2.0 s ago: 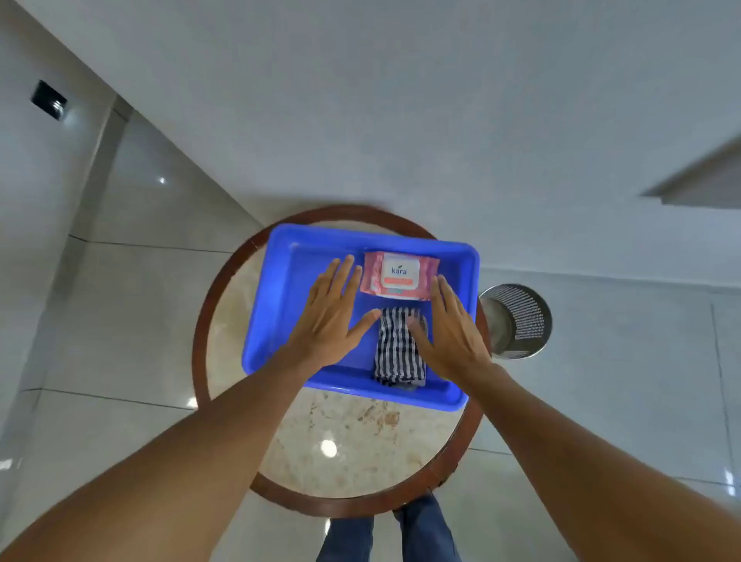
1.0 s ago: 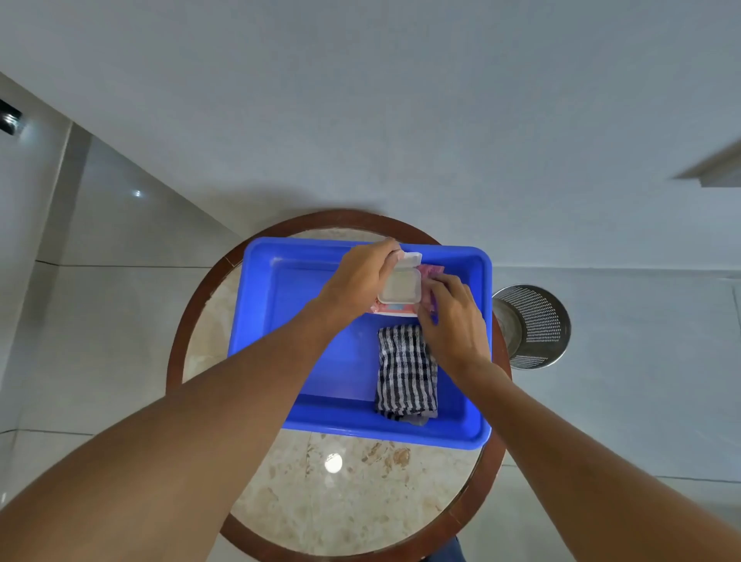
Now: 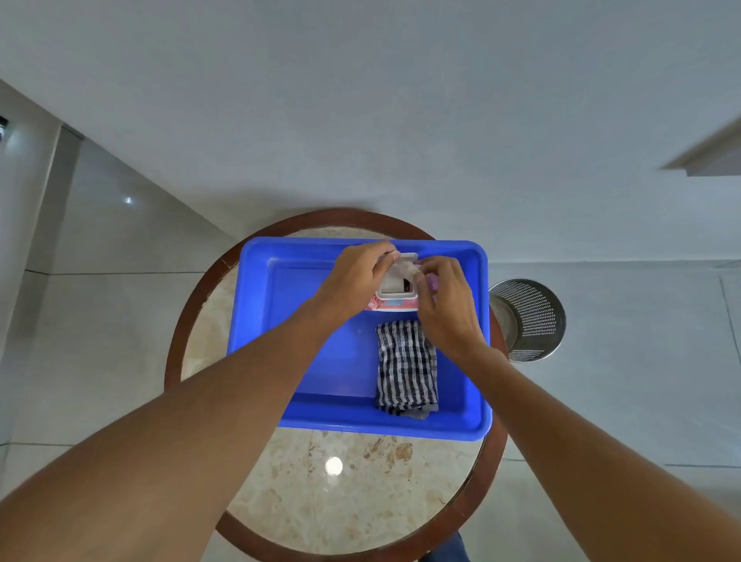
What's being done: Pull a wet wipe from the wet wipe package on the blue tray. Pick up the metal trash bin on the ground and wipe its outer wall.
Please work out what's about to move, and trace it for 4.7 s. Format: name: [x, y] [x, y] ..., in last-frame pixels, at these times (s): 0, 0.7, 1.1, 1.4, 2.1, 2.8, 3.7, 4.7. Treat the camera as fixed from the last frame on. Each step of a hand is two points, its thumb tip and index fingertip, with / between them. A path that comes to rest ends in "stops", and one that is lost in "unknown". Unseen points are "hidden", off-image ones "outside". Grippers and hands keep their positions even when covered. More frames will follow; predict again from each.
white wet wipe: [405, 271] [456, 277] [461, 269] [466, 277] [548, 289] [661, 389] [577, 324] [608, 390]
perforated metal trash bin: [526, 320] [526, 320] [526, 320] [526, 320] [526, 320] [526, 320] [543, 345] [550, 358]
left hand: [392, 252]/[389, 263] [404, 289]/[403, 277] [451, 270]/[445, 270] [451, 280]/[443, 273] [543, 271]/[536, 272] [561, 343]/[556, 345] [557, 355]/[575, 355] [627, 382]/[615, 373]
right hand: [424, 273]/[422, 272] [474, 281]/[462, 282] [483, 273]/[473, 276] [477, 282]/[492, 271] [558, 301]/[549, 280] [664, 392]/[664, 385] [580, 349]/[577, 330] [611, 396]/[604, 391]

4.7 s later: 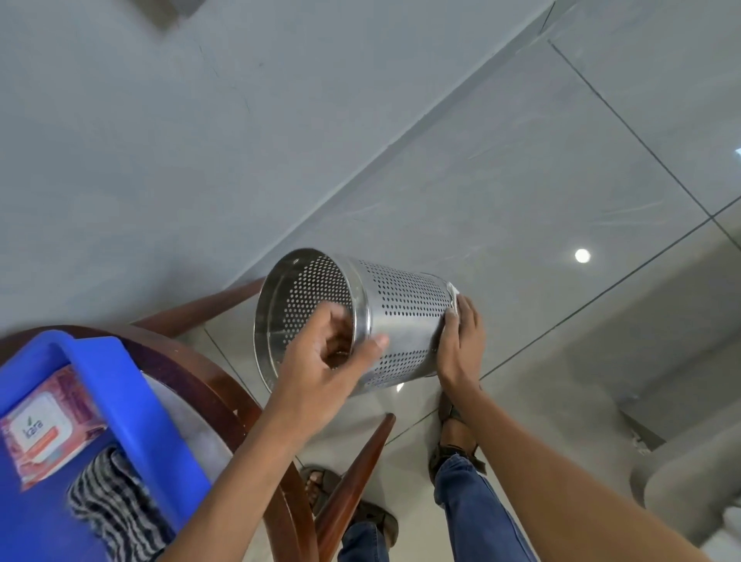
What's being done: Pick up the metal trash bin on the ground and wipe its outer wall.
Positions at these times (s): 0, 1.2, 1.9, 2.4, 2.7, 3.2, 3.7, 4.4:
white wet wipe: [454, 298] [448, 274] [322, 261] [451, 260] [443, 269] [312, 261] [439, 260] [451, 293]
perforated metal trash bin: [357, 321] [350, 307] [351, 291] [347, 307] [343, 317] [343, 297] [348, 306] [342, 268]
left hand: [379, 341]/[364, 336] [372, 358]/[366, 346] [362, 321]/[365, 318] [376, 371]/[370, 354] [369, 321]/[356, 314] [370, 349]/[368, 335] [372, 363]/[363, 379] [370, 320]/[368, 323]
right hand: [453, 309]/[458, 296] [442, 276]/[447, 271] [348, 294]/[332, 249] [445, 260]/[448, 249] [444, 274]/[439, 259] [334, 263]/[303, 244] [442, 266]/[432, 264] [458, 294]/[450, 303]

